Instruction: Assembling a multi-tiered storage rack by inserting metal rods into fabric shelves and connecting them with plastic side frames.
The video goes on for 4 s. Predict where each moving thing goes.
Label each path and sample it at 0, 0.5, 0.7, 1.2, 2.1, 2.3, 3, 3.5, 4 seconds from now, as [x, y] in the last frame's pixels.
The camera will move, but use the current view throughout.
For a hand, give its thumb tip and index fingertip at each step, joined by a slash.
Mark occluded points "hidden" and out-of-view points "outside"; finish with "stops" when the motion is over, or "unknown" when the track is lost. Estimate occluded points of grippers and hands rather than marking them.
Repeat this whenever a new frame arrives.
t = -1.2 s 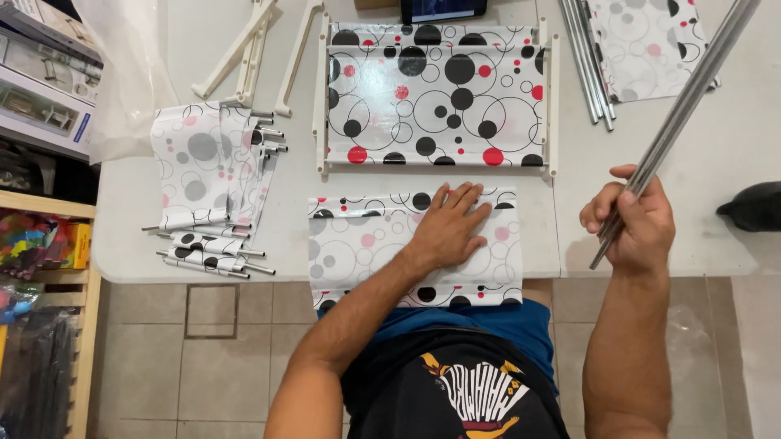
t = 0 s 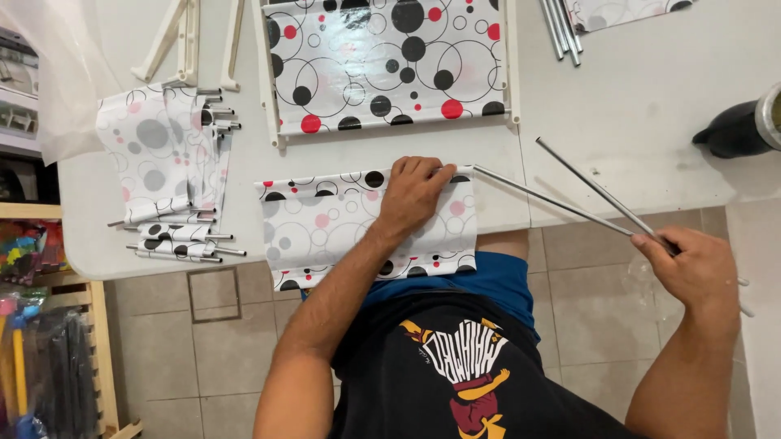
circle-patterned fabric shelf: [369, 228] [368, 227] [368, 227] [390, 225] [361, 191] [354, 190] [349, 173] stops
metal rod: [610, 224] [608, 224] [606, 222] [512, 174] [350, 144] [352, 135] [346, 117] stops
metal rod: [644, 227] [641, 227] [636, 222] [521, 164] [463, 100] [523, 98] [595, 215] [597, 239] [594, 205]
left hand: [436, 176]/[450, 167] [435, 176]/[449, 167] [437, 177]/[450, 170] [472, 180]/[485, 171] [455, 138]/[463, 134] [428, 130]/[439, 124] [442, 173]/[445, 165] [448, 209]/[444, 205] [445, 210]/[452, 212]
right hand: [635, 234]/[656, 255] [632, 235]/[656, 260] [631, 232]/[652, 246] [534, 175]/[545, 176] [488, 142]/[485, 129] [535, 149]/[533, 140] [596, 219]/[590, 210] [590, 240]/[588, 233] [557, 212]/[556, 207]

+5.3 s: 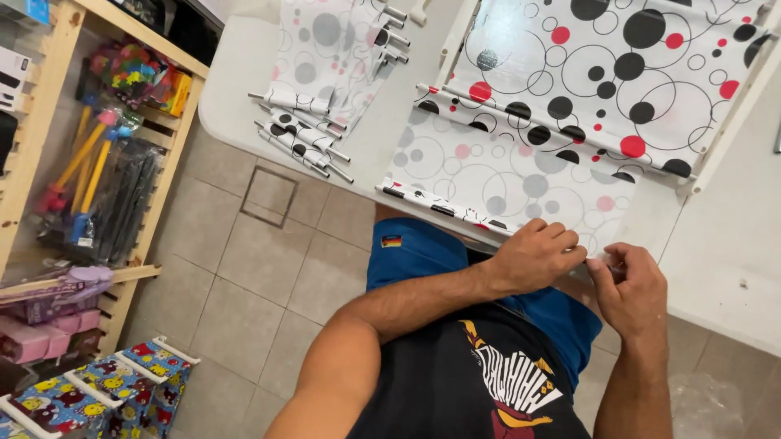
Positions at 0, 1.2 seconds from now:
circle-patterned fabric shelf: [510, 177] [511, 203]
metal rod: [494, 228] [502, 256]
left hand: [570, 252]/[569, 256] outside
right hand: [592, 262]/[608, 253] [636, 276]/[638, 272]

